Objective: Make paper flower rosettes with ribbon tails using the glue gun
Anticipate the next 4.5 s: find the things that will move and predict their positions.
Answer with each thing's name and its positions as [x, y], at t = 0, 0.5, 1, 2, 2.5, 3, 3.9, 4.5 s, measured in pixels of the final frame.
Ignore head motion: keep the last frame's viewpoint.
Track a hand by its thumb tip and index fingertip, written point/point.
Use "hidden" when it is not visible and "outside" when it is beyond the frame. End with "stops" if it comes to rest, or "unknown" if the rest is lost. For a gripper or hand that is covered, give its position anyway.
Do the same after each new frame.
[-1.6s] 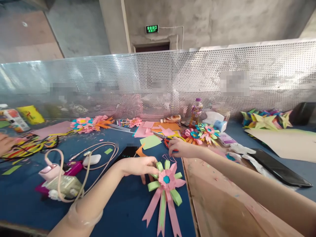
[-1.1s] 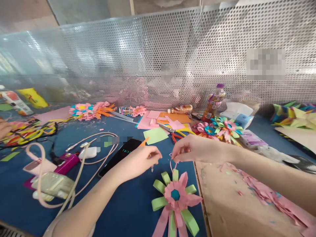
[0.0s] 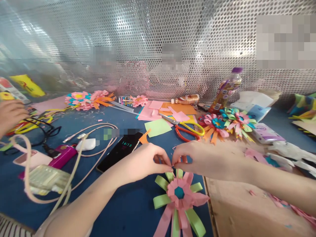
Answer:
yellow hot glue gun: hidden [76, 125] [76, 125] [114, 99] [138, 83] [190, 108] [196, 100] [168, 126]
thin pink paper strip loop: [173, 168] [173, 171] [174, 155] [173, 156] [171, 159] [171, 159] [162, 141] [132, 110]
left hand: [173, 170]/[171, 169] [172, 171]/[171, 172] [117, 117]/[116, 109] unknown
right hand: [179, 165]/[176, 170] [180, 167]/[175, 170] [175, 147]/[173, 149] [171, 151]/[169, 153] [166, 123]/[162, 119] [168, 107]/[162, 108] [174, 108]/[171, 107] [156, 134]/[156, 138]

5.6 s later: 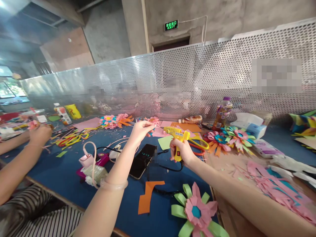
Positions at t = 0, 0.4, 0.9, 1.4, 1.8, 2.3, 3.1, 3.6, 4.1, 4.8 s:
pink and green paper rosette with ribbon tails: [197, 213] [197, 213] [197, 213] [197, 213] [197, 213] [197, 213] [197, 213] [197, 213] [197, 213] [192, 198]
yellow hot glue gun: [178, 136] [178, 136] [178, 136] [178, 136] [180, 135] [177, 137] [170, 123] [149, 127] [128, 131] [128, 131]
thin pink paper strip loop: [155, 125] [155, 125] [156, 124] [156, 124] [157, 127] [155, 124] [142, 115] [140, 117] [146, 119] [187, 152]
left hand: [156, 126]/[156, 126] [156, 126]/[155, 127] [156, 126]/[155, 126] [156, 125]/[154, 125] [157, 127]/[155, 127] [155, 124]/[153, 124] [142, 115]/[140, 116] [140, 118]/[140, 119] [144, 119]/[144, 120] [187, 151]/[184, 152]
right hand: [172, 145]/[174, 149] [172, 145]/[175, 150] [172, 144]/[175, 149] [172, 144]/[172, 147] [173, 141]/[172, 145] [170, 144]/[170, 148] [164, 124]/[162, 128] unknown

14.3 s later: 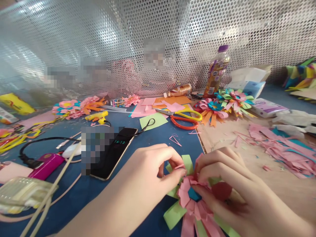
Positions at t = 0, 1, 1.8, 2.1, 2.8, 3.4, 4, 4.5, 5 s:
left hand: [178, 170]/[182, 173] [183, 170]/[186, 178] [180, 173]/[183, 174] [181, 173]/[184, 176] [184, 173]/[184, 177] [183, 173]/[186, 180] [186, 172]/[187, 180] [180, 175]/[184, 175] [180, 174]/[186, 174]

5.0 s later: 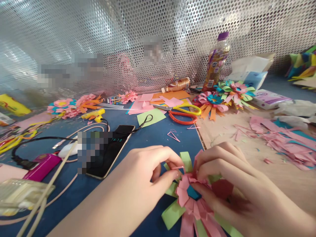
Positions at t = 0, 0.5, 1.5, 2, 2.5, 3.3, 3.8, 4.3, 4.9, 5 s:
pink and green paper rosette with ribbon tails: [193, 194] [193, 193] [192, 194] [191, 192] [191, 193] [192, 201] [192, 201] [190, 178] [210, 171] [207, 164]
thin pink paper strip loop: [178, 168] [181, 167] [178, 159] [178, 159] [176, 158] [177, 163] [173, 164] [183, 178] [214, 220] [207, 200]
left hand: [177, 171]/[183, 171] [181, 169]/[182, 166] [175, 154]/[179, 160] [174, 156]/[179, 161] [174, 156]/[179, 162] [179, 171]/[171, 152] [168, 185]/[172, 172] [165, 154]/[169, 147] [193, 188]/[192, 144] [182, 169]/[192, 150]
right hand: [203, 180]/[201, 184] [202, 180]/[200, 183] [206, 183]/[192, 184] [202, 183]/[191, 187] [199, 183]/[194, 192] [198, 163]/[188, 151] [208, 141]/[195, 141] [198, 165]/[182, 142] unknown

